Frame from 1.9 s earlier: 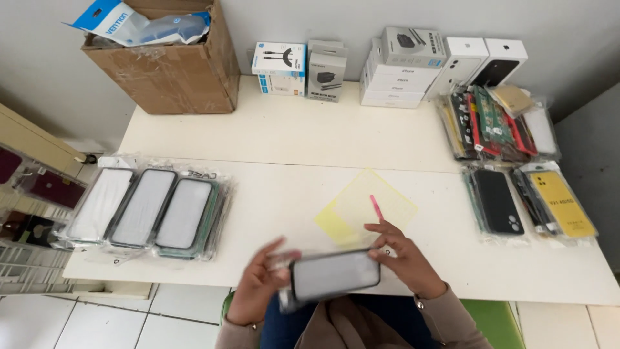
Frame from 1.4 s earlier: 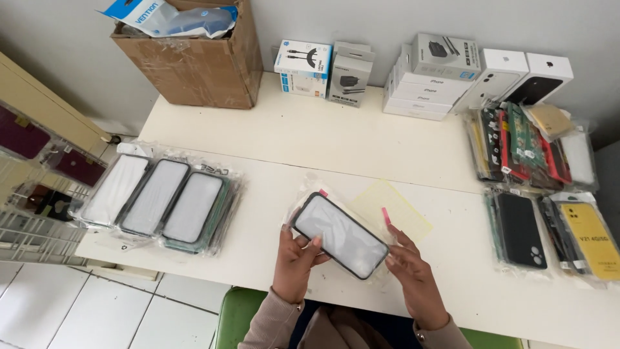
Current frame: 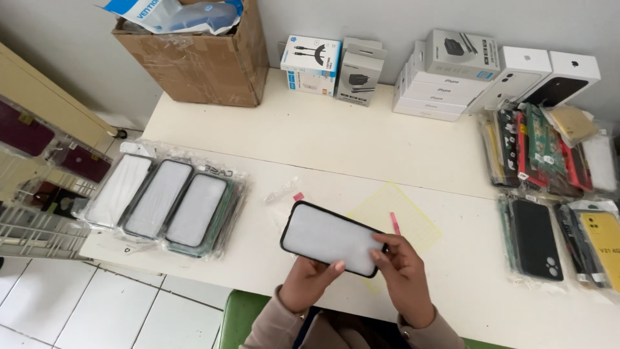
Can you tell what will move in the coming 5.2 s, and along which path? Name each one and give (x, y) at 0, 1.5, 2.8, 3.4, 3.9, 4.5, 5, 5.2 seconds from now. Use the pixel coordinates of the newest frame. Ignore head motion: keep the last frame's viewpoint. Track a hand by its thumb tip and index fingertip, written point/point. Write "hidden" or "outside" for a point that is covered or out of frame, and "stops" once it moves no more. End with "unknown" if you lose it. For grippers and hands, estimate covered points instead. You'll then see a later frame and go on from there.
black phone case: (333, 239) (317, 242) (335, 191) stops
clear plastic sleeve with red tag: (295, 202) (295, 202) (318, 217) (326, 253) (311, 242) (305, 229) stops
white foam insert: (332, 238) (357, 174) stops
pink pen: (395, 225) (395, 225) (395, 225) (395, 225) (395, 225) (389, 242) (403, 218) (374, 222)
left hand: (343, 263)/(345, 239) (313, 240)/(314, 221) (245, 256)/(249, 235) (296, 276)/(297, 252) (296, 262)/(287, 227) (331, 264)/(326, 234) (332, 260)/(328, 229) (332, 258)/(329, 229)
right hand: (373, 251)/(372, 239) (326, 259)/(322, 252) (357, 215)/(369, 200) (345, 232)/(365, 195) (332, 277)/(331, 270) (394, 258)/(413, 272) (391, 230)/(389, 233) (371, 228)/(362, 214)

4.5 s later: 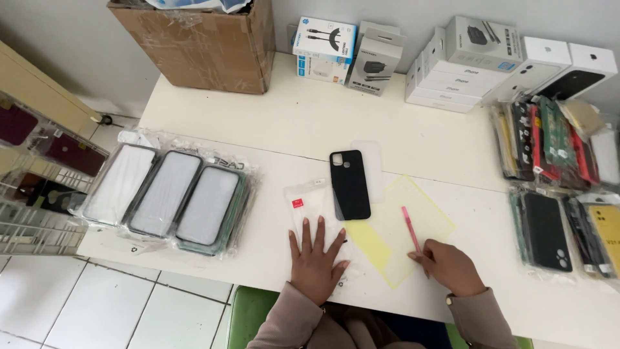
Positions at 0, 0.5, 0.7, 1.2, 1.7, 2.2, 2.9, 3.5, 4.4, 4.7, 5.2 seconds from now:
pink pen: (414, 239) (434, 222) (402, 229) (393, 225) (394, 228) (398, 237) (440, 228) (420, 227) stops
left hand: (349, 260)/(343, 230) (351, 257)/(347, 225) (351, 254)/(347, 225) (350, 253)/(347, 223) (351, 257)/(348, 228) (367, 268)/(356, 233) (402, 291)/(390, 252) stops
right hand: (410, 253)/(430, 266) (409, 225)/(408, 229) (388, 223)/(379, 209) (377, 221)/(376, 213) (379, 218)/(378, 212) (384, 222)/(383, 215) (399, 209)/(408, 212) (382, 212)/(394, 222) (387, 211)/(396, 222) stops

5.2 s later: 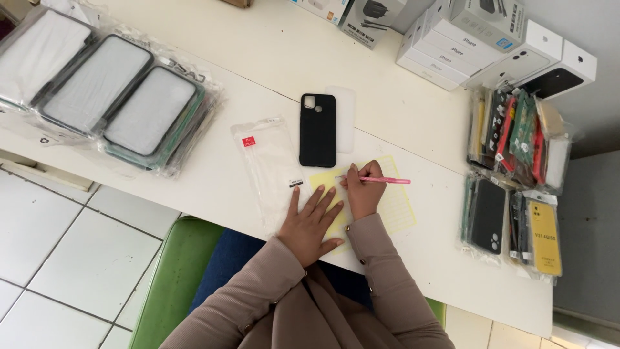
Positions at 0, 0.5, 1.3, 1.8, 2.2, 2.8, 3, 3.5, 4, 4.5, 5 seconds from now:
black phone case: (318, 130) (318, 130) (318, 130) (318, 130) (318, 130) (318, 130) (318, 130) (317, 131) (301, 180) (338, 210) (339, 213)
pink pen: (379, 179) (379, 181) (377, 171) (370, 159) stops
small white label sticker: (340, 178) (340, 178) (340, 178) (340, 179) (341, 179) (340, 179) (343, 176) (347, 147) (370, 194) (329, 215) (330, 219)
left hand: (344, 242)/(342, 204) (344, 242)/(342, 204) (344, 244)/(341, 206) (346, 243)/(341, 206) (345, 243)/(341, 206) (345, 244)/(341, 206) (345, 244)/(341, 207) (331, 228)/(339, 211) (313, 194)/(286, 155) (342, 232)/(343, 209) (342, 236)/(343, 210)
right hand: (353, 166)/(358, 179) (354, 167)/(359, 179) (372, 188)/(385, 176) (348, 179)/(345, 177) (347, 180)/(344, 177) (348, 181)/(346, 179) (348, 180)/(348, 179) (327, 157)/(354, 145) (344, 211)/(375, 194) (339, 217)/(338, 216) (338, 217)/(342, 219)

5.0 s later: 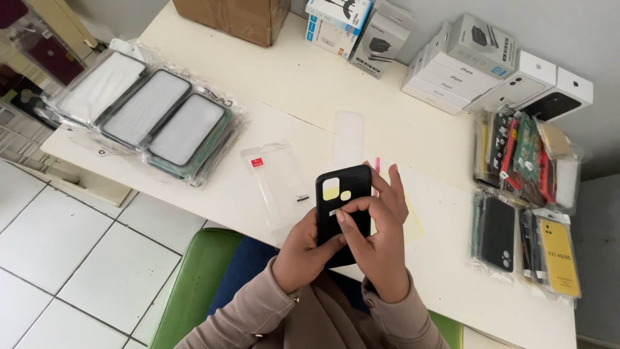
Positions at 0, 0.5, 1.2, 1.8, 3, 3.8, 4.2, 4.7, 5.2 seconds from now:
black phone case: (344, 213) (343, 214) (331, 211) (291, 202) (301, 236) (316, 244) (321, 240) (328, 238) (361, 218)
white foam insert: (349, 139) (349, 139) (349, 139) (348, 137) (374, 212) (316, 248) (321, 246) (327, 242) hidden
small white label sticker: (334, 212) (334, 211) (322, 195) hidden hidden hidden hidden hidden (346, 205)
left hand: (346, 233)/(347, 210) (345, 233)/(347, 207) (334, 222)/(312, 178) (296, 191)/(291, 172) (294, 241)/(297, 198) (307, 253)/(315, 219) (331, 265)/(322, 224) (331, 256)/(325, 216) (312, 227)/(310, 202)
right hand: (341, 212)/(345, 214) (334, 214)/(351, 209) (342, 216)/(361, 198) (328, 172)/(326, 156) (397, 262)/(420, 243) (306, 333)/(315, 308) (346, 275)/(361, 254) (343, 255)/(357, 227) (369, 248)/(381, 226)

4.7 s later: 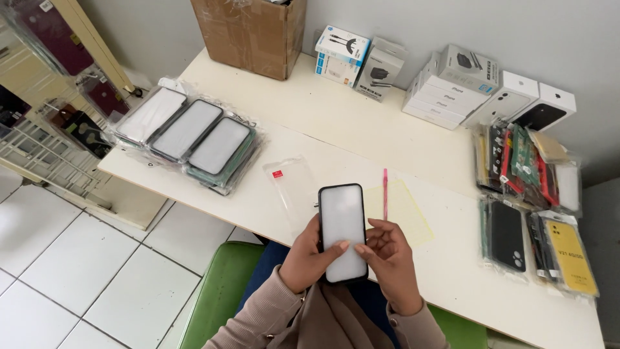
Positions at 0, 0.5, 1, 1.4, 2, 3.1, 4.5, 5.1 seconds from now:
black phone case: (343, 233) (372, 217) (386, 216) (359, 240) (363, 242) (336, 209) (326, 195) (329, 208)
clear plastic sleeve with red tag: (294, 194) (294, 194) (302, 197) (303, 172) (311, 175) (318, 180) (326, 197) (327, 204)
small white label sticker: hidden (358, 205) (373, 206) (343, 239) (348, 240) (322, 202) (313, 179) (314, 204)
left hand: (347, 241)/(340, 210) (329, 221)/(326, 199) (309, 215)/(307, 198) (318, 212)/(308, 184) (323, 221)/(319, 190) (331, 228)/(337, 215) (305, 210)/(276, 171) (298, 202)/(299, 186)
right hand: (357, 246)/(368, 221) (381, 240)/(391, 221) (399, 236)/(407, 218) (379, 252)/(376, 231) (385, 252)/(380, 232) (354, 254)/(366, 248) (361, 246)/(363, 232) (356, 250)/(360, 238)

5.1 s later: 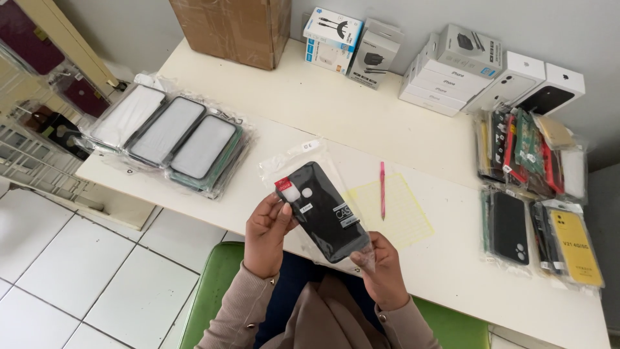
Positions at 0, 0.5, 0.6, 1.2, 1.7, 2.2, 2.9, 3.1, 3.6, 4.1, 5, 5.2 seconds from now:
black phone case: (323, 211) (326, 214) (330, 209) (330, 199) (317, 203) (309, 196) (308, 195) (307, 195) (311, 192) (313, 192) (334, 193) (337, 204)
clear plastic sleeve with red tag: (320, 207) (323, 215) (328, 212) (329, 201) (317, 204) (309, 198) (308, 193) (307, 192) (312, 189) (314, 189) (330, 190) (333, 200)
small white label sticker: (306, 207) (312, 210) (318, 203) (312, 189) hidden hidden hidden hidden hidden hidden (315, 193) (325, 196)
left hand: (288, 207)/(289, 189) (292, 211)/(296, 212) (307, 221)/(306, 205) (329, 230)/(297, 191) (313, 231)/(294, 212) (301, 236)/(293, 207) (306, 229)/(302, 228) (305, 223)/(299, 228) (298, 215)/(290, 224) (297, 216)/(289, 223) (326, 221)/(303, 202) (328, 223)/(304, 201)
right hand: (352, 254)/(357, 239) (340, 257)/(361, 263) (347, 253)/(363, 260) (358, 245)/(357, 244) (321, 238)/(319, 235) (322, 234)/(320, 233) (327, 227)/(326, 228) (319, 218)/(327, 223) (320, 212)/(330, 206) (337, 213)/(325, 204) (355, 218)/(359, 206) (351, 235)/(351, 218)

